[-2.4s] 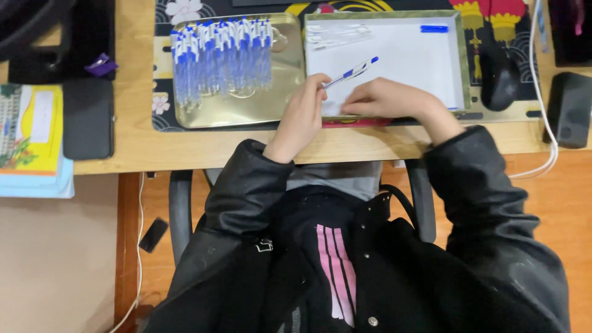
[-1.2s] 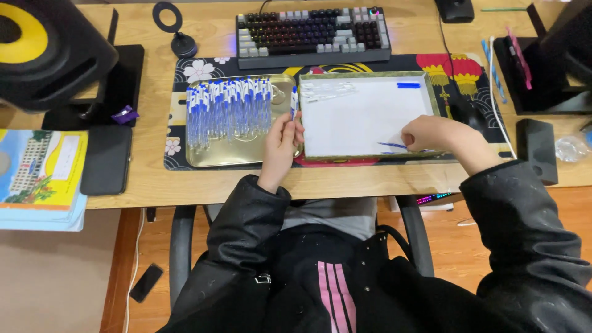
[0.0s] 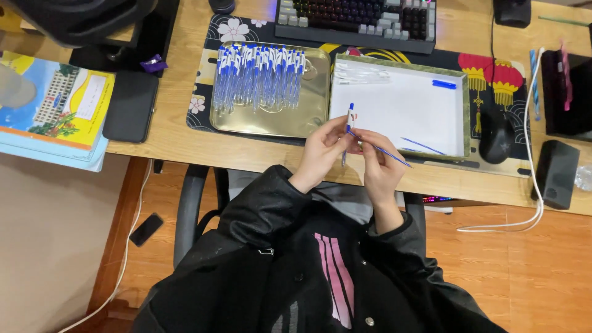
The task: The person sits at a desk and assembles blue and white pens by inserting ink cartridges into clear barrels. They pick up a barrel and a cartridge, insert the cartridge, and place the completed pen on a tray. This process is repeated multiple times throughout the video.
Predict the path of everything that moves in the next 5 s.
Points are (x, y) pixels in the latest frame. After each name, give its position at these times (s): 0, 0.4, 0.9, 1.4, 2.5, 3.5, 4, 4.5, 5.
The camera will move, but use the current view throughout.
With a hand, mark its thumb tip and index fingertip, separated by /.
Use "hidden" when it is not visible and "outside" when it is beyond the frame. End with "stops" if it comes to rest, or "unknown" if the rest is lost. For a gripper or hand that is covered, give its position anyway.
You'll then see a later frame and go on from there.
clear pen barrel with white clip: (348, 132) (351, 138) (357, 149) (356, 163) (346, 150) (365, 145) (343, 115) (382, 106) (382, 73)
thin blue ink cartridge: (384, 152) (384, 158) (390, 158) (399, 158) (455, 89) (406, 142) (372, 146) (421, 126) (416, 93)
blue pen plunger: (352, 106) (351, 113) (355, 136) (372, 156) (447, 85) stops
thin blue ink cartridge: hidden hidden hidden hidden hidden hidden (346, 120) (372, 108) (362, 103)
left hand: (354, 134)/(354, 118) (356, 136)/(353, 120) (362, 151)/(356, 136) (360, 167)/(357, 150) (343, 153)/(346, 152) (359, 154)/(371, 131) (336, 103)/(322, 78) (350, 116)/(353, 104) (353, 122)/(359, 113)
right hand: (362, 138)/(359, 137) (361, 141)/(361, 137) (367, 149)/(365, 146) (385, 157)/(372, 147) (451, 91)/(456, 88) (380, 138)/(373, 123) (350, 139)/(353, 123) (388, 108)/(388, 99) (378, 78)/(377, 76)

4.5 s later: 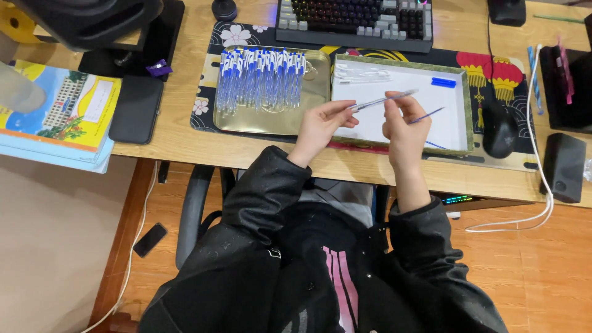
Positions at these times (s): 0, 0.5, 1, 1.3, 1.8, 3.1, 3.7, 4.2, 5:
clear pen barrel with white clip: (381, 100) (380, 64) (426, 69) (362, 85) (356, 83) (365, 84) stops
thin blue ink cartridge: (421, 117) (414, 83) (468, 52) (380, 83) (366, 74) (351, 117) (361, 109) (393, 85) (426, 125)
thin blue ink cartridge: (372, 103) (361, 99) (350, 78) (339, 75) (345, 75) (326, 67) (314, 62) (380, 88) (427, 140)
left hand: (350, 112)/(353, 100) (354, 117)/(359, 109) (345, 107)/(348, 99) (337, 102)/(341, 94) (340, 104)/(343, 97) (325, 95)/(329, 90) (320, 93)/(324, 86) (346, 107)/(354, 100) (338, 103)/(345, 98)
right hand: (388, 101)/(387, 93) (376, 70)/(375, 69) (413, 56)/(413, 54) (375, 91)/(376, 89) (364, 78)/(367, 79) (337, 127)/(336, 134) (351, 118)/(348, 122) (378, 93)/(375, 83) (420, 143)/(422, 140)

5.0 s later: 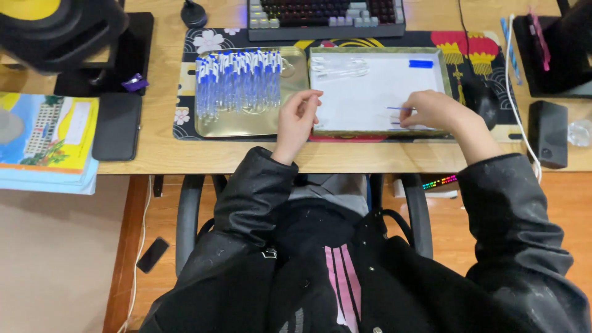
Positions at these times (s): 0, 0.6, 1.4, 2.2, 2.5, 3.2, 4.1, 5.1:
thin blue ink cartridge: (404, 108) (403, 112) (374, 104) (364, 135) (382, 133) (366, 155) (366, 142) (375, 130)
clear pen barrel with white clip: hidden hidden (264, 75) (344, 153) (339, 143) (337, 143) (333, 143) (335, 155)
blue pen plunger: hidden hidden hidden (368, 137) (347, 127) (317, 122) (328, 125) (350, 134)
left hand: (314, 98)/(320, 91) (312, 95)/(319, 90) (262, 84)/(264, 94) (351, 156)/(355, 141) (340, 143)/(345, 134) (332, 136)/(333, 123) (335, 140)/(333, 129) (344, 153)/(341, 140)
right hand: (401, 127)/(403, 124) (399, 126)/(399, 130) (368, 110)/(362, 113) (356, 136)/(351, 132) (373, 133)/(355, 130) (348, 144)/(340, 139) (346, 138)/(340, 138) (352, 134)/(351, 130)

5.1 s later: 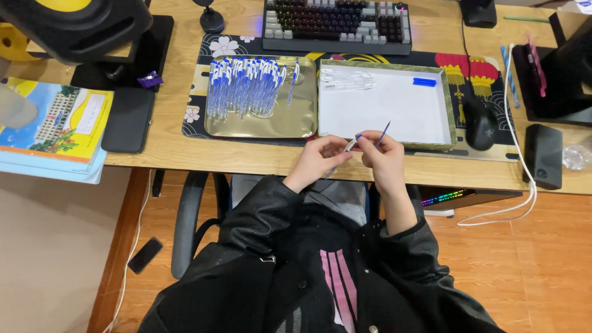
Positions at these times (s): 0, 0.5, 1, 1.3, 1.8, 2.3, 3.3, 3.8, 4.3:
thin blue ink cartridge: (382, 136) (390, 124) (374, 122) (379, 121) (420, 98) (439, 69) (419, 97) (406, 115) (381, 149)
clear pen barrel with white clip: (341, 158) (344, 152) (338, 146) (341, 143) (335, 146) (338, 145) (339, 146) (341, 147) (340, 137)
blue pen plunger: (358, 138) (363, 127) (352, 121) (358, 119) (390, 98) (427, 76) stops
left hand: (351, 156)/(348, 144) (344, 150)/(346, 150) (338, 143)/(342, 143) (335, 141)/(341, 143) (331, 138)/(342, 143) (336, 139)/(344, 148) (337, 139)/(344, 149) (338, 145)/(342, 133) (320, 128)/(319, 116)
right hand: (360, 138)/(359, 134) (369, 123)/(365, 122) (352, 126)/(351, 123) (358, 120)/(355, 120) (390, 95)/(387, 95) (434, 81)/(433, 79) (426, 78)/(433, 71) (389, 116)/(383, 111) (360, 150)/(357, 139)

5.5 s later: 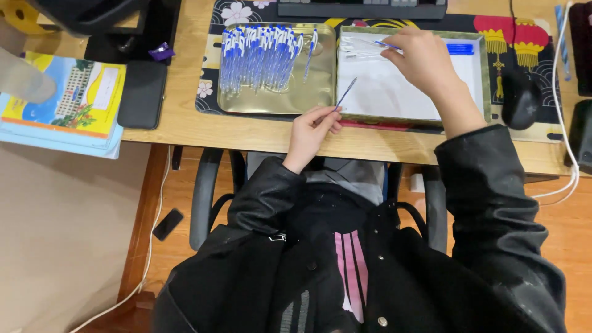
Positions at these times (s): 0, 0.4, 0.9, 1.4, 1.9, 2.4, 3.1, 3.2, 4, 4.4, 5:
thin blue ink cartridge: (389, 46) (382, 38) (379, 66) (371, 89) (353, 94) (350, 97) (454, 92) (454, 96) (464, 107) (462, 87) (446, 105)
thin blue ink cartridge: (345, 94) (342, 88) (346, 90) (345, 90) (345, 87) (337, 97) (444, 103) (445, 108) (449, 123) (444, 124) (444, 124)
left hand: (336, 114)/(341, 108) (335, 113)/(340, 108) (336, 114)/(342, 110) (335, 115)/(339, 109) (334, 114)/(340, 109) (336, 116)/(342, 112) (342, 123)/(349, 124) (341, 123)/(349, 123) (343, 125)/(351, 125) (339, 103)/(344, 102) (306, 76)/(301, 69)
right hand: (387, 51)/(387, 42) (383, 42)/(381, 36) (359, 74)/(352, 79) (363, 106)/(362, 103) (347, 116)/(346, 114) (342, 102)/(332, 97) (447, 107)/(446, 105) (448, 112)/(448, 110) (453, 119)/(456, 123) (453, 92)/(448, 99) (441, 100)/(418, 109)

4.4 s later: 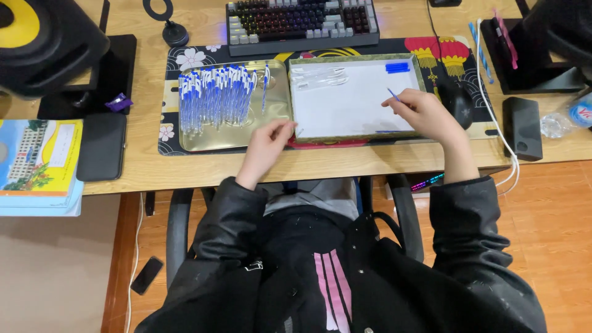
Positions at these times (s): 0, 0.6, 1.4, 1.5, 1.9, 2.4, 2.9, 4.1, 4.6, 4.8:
thin blue ink cartridge: (397, 97) (386, 115) (374, 141) (365, 144) (402, 132) (476, 95) (460, 95) (356, 132) (332, 134) (330, 134)
blue and white click pen: (265, 89) (268, 89) (339, 152) (336, 153) (311, 141) (313, 143) (310, 149) (310, 122) stops
left hand: (292, 126)/(297, 124) (262, 105)/(255, 100) (325, 165)/(330, 151) (327, 162)/(333, 148) (310, 142)/(313, 131) (313, 142)/(318, 136) (313, 142)/(319, 137) (302, 116)/(300, 99) (298, 119)/(294, 102) (299, 119)/(295, 102)
right hand: (390, 102)/(389, 109) (380, 111)/(363, 122) (367, 137)/(358, 133) (359, 139)/(350, 135) (394, 113)/(387, 103) (470, 95)/(472, 85) (440, 106)/(450, 87) (345, 125)/(341, 118) (318, 125)/(313, 122) (316, 125)/(314, 122)

